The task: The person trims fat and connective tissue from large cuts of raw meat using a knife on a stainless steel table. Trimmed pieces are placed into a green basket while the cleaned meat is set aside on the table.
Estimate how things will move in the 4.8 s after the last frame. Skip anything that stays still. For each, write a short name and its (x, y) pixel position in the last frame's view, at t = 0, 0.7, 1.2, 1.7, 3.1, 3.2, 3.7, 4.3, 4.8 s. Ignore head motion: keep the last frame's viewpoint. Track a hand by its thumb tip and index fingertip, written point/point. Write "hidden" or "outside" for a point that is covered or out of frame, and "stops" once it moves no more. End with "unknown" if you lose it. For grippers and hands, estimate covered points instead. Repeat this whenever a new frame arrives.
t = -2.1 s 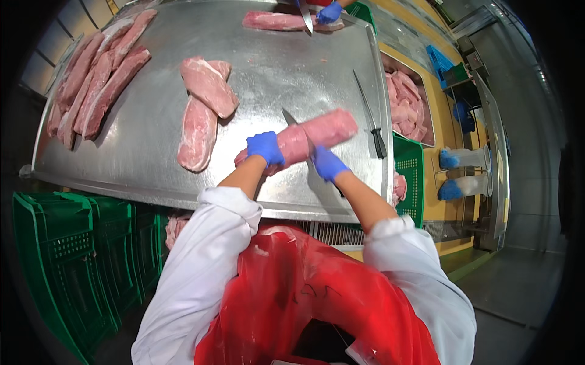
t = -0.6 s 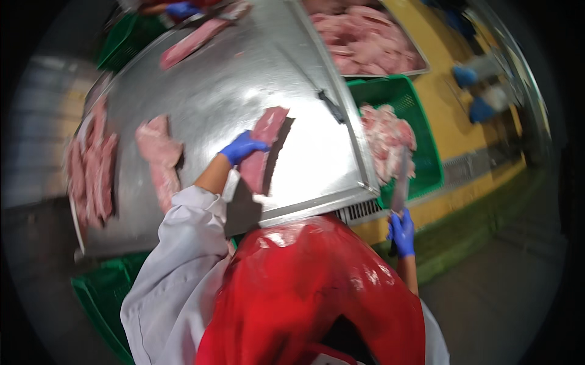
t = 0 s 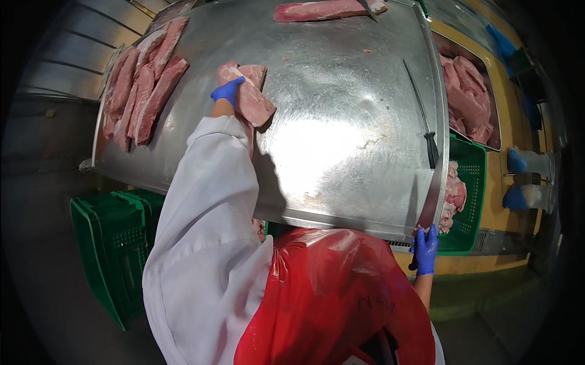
black-handled knife: (427, 215) (420, 220) (387, 143) (373, 126) (415, 233) (424, 228) (393, 179) (431, 199) (411, 156)
raw pork loin: (247, 95) (345, 63) (341, 153) (341, 149) (323, 120) (323, 120) (323, 120) (379, 129) (364, 139)
small meat scrap: hidden hidden hidden hidden (354, 120) (342, 139) hidden hidden hidden
left hand: (233, 81)/(222, 86) (313, 91)/(321, 70) (351, 132)/(352, 108) (349, 131)/(358, 111) (357, 143)/(361, 127) (347, 161)/(351, 146) (242, 211)/(235, 190) (347, 135)/(353, 111) (338, 153)/(334, 135)
right hand: (419, 229)/(421, 231) (407, 232)/(408, 238) (381, 150)/(399, 132) (368, 129)/(379, 111) (408, 245)/(427, 223) (417, 238)/(436, 215) (395, 194)/(403, 164) (425, 213)/(442, 193) (421, 173)/(417, 152)

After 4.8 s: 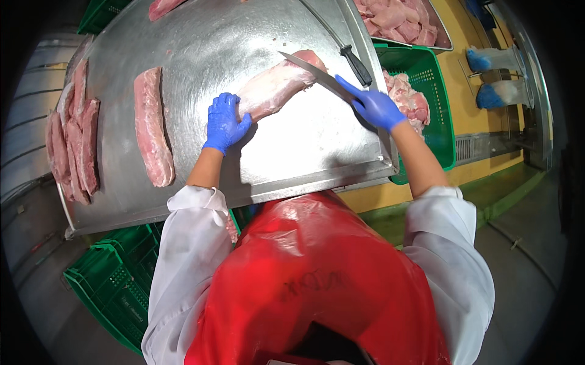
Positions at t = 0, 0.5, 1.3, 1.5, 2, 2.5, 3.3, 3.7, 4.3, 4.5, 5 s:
black-handled knife: (331, 84) (303, 94) (299, 107) (277, 78) (283, 116) (261, 133) (203, 156) (245, 136) (265, 122) (307, 176) (232, 103)
raw pork loin: (274, 89) (268, 84) (256, 92) (258, 89) (251, 95) (253, 93) (231, 119) (218, 146) (229, 139) stops
strip of fatty trimming: hidden hidden hidden hidden (237, 79) (224, 78) (126, 195) (142, 281) hidden hidden hidden
left hand: (248, 116)/(237, 100) (246, 107)/(238, 93) (265, 68)/(257, 74) (270, 61)/(269, 65) (221, 57)/(222, 57) (214, 55)/(216, 53) (89, 219)/(92, 192) (120, 298)/(120, 293) (228, 175)/(215, 165) (230, 168)/(218, 161) (220, 108)/(220, 113)
right hand: (352, 98)/(336, 77) (302, 109)/(312, 79) (305, 117)/(297, 90) (279, 89)/(273, 63) (285, 122)/(272, 93) (260, 139)/(251, 108) (208, 161)/(195, 139) (254, 144)/(235, 118) (264, 134)/(257, 108) (317, 191)/(304, 150) (234, 111)/(228, 84)

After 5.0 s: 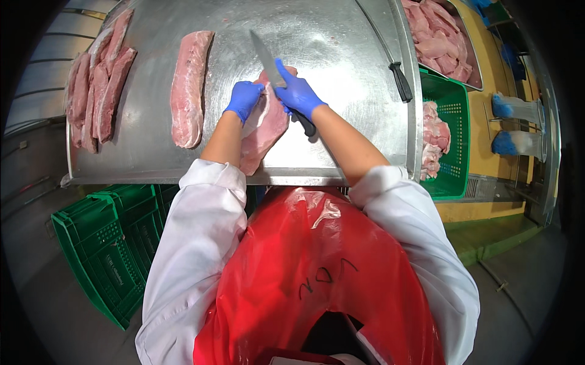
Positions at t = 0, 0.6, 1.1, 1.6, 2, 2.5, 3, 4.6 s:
black-handled knife: (281, 84) (303, 134) (266, 111) (276, 173) (262, 187) (278, 77) (299, 80) (290, 162)
raw pork loin: (267, 120) (265, 120) (262, 118) (262, 118) (253, 124) (250, 125) (270, 105) (249, 128)
strip of fatty trimming: hidden (256, 95) (258, 91) (209, 119) (159, 161) (179, 214) hidden hidden
left hand: (263, 87)/(262, 93) (258, 81)/(257, 86) (263, 78)/(263, 82) (193, 94)/(199, 95) (132, 151)/(136, 143) (162, 202)/(155, 195) (267, 81)/(264, 83) (221, 80)/(227, 84)
right hand: (281, 91)/(281, 65) (302, 136)/(291, 109) (271, 123)/(265, 98) (282, 173)/(269, 149) (273, 184)/(252, 165) (275, 85)/(275, 57) (304, 90)/(303, 61) (298, 168)/(285, 139)

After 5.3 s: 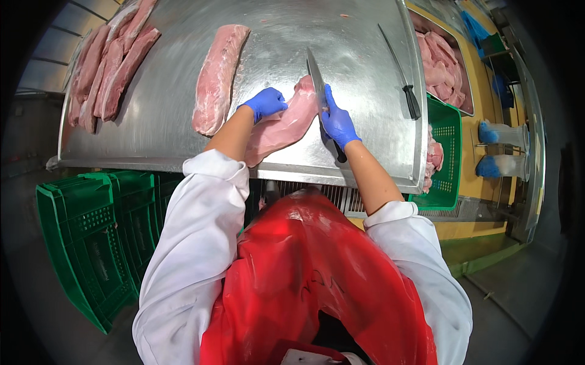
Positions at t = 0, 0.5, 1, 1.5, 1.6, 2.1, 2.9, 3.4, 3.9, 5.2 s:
black-handled knife: (323, 102) (329, 145) (303, 143) (289, 169) (287, 170) (299, 122) (375, 174) (404, 174) (409, 174) (342, 65)
raw pork loin: (285, 123) (285, 127) (283, 126) (281, 126) (279, 127) (273, 128) (406, 32) hidden hidden hidden
raw pork loin: (217, 78) (217, 78) (217, 78) (217, 78) (217, 78) (217, 78) (217, 78) (217, 78) (224, 64) (314, 86)
short cut piece of pork: hidden hidden hidden hidden hidden hidden (315, 112) (378, 86) hidden hidden
strip of fatty trimming: hidden hidden (278, 110) (240, 114) (230, 115) hidden hidden hidden hidden hidden
left hand: (286, 108)/(281, 109) (284, 108)/(280, 109) (276, 104)/(273, 106) (237, 97)/(239, 95) (224, 99)/(226, 95) (184, 190)/(178, 173) (368, 27)/(375, 30) (379, 67)/(369, 59) (231, 75)/(207, 67) (317, 70)/(326, 52)
right hand: (324, 110)/(329, 86) (329, 144)/(319, 118) (303, 142)/(297, 118) (289, 164)/(277, 137) (289, 175)/(274, 146) (303, 135)/(298, 106) (379, 195)/(384, 167) (402, 198)/(415, 175) (405, 193)/(418, 170) (340, 67)/(349, 55)

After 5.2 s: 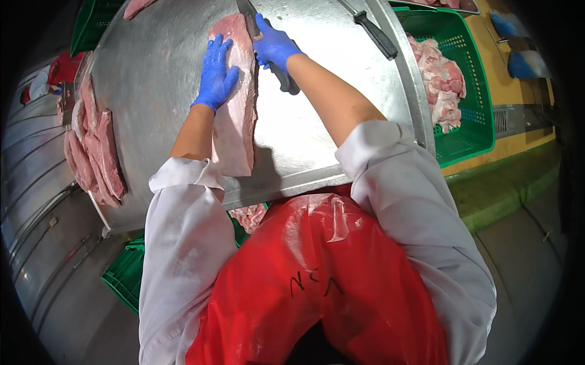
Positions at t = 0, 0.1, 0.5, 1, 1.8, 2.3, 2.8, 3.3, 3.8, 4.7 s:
black-handled knife: (261, 38) (257, 43) (254, 67) (263, 188) (398, 120) (222, 76) (232, 171) (197, 186) (193, 71) (227, 111)
raw pork loin: (234, 96) (233, 96) (232, 94) (234, 98) (215, 103) (216, 110) (208, 115) (177, 152) (205, 115) (205, 115)
strip of fatty trimming: hidden hidden hidden hidden hidden (192, 78) (136, 149) (108, 228) hidden hidden
left hand: (236, 67)/(230, 41) (234, 67)/(229, 42) (231, 57)/(224, 36) (219, 56)/(215, 39) (240, 84)/(227, 72) (182, 74)/(179, 73) (111, 133)/(115, 119) (86, 247)/(78, 238) (188, 219)/(184, 218) (190, 194)/(186, 189)
right hand: (257, 46)/(263, 20) (253, 51)/(258, 27) (249, 72)/(250, 42) (276, 199)/(267, 166) (396, 140)/(407, 101) (217, 80)/(213, 52) (226, 165)/(206, 144) (200, 190)/(184, 178) (198, 73)/(175, 64) (235, 103)/(209, 106)

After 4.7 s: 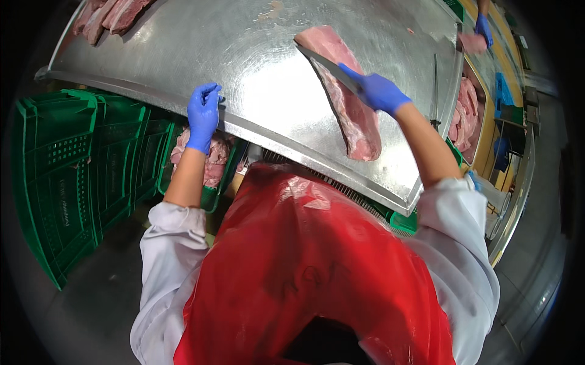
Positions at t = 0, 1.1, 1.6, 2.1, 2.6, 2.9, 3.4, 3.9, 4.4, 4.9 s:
black-handled knife: (347, 82) (348, 91) (387, 133) (358, 133) (360, 165) (419, 172) (417, 177) (404, 214) (403, 199) (408, 191)
raw pork loin: (344, 93) (351, 108) (340, 106) (341, 107) (352, 113) (339, 106) (346, 99) (343, 102) (336, 95) (337, 90)
strip of fatty trimming: hidden (330, 93) (329, 93) (360, 99) (426, 126) (231, 130) hidden hidden hidden hidden
left hand: (218, 93)/(217, 85) (329, 93)/(328, 100) (330, 82)/(322, 83) (356, 75)/(350, 76) (433, 92)/(423, 78) (192, 176)/(185, 173) (343, 96)/(348, 91) (304, 117)/(321, 86) (343, 76)/(339, 51) (381, 70)/(370, 58)
right hand: (361, 86)/(340, 64) (359, 104)/(348, 78) (388, 136)/(369, 113) (378, 141)/(356, 124) (386, 169)/(361, 155) (424, 187)/(419, 158) (410, 196)/(423, 174) (398, 222)/(410, 208) (397, 205)/(410, 191) (401, 200)/(416, 188)

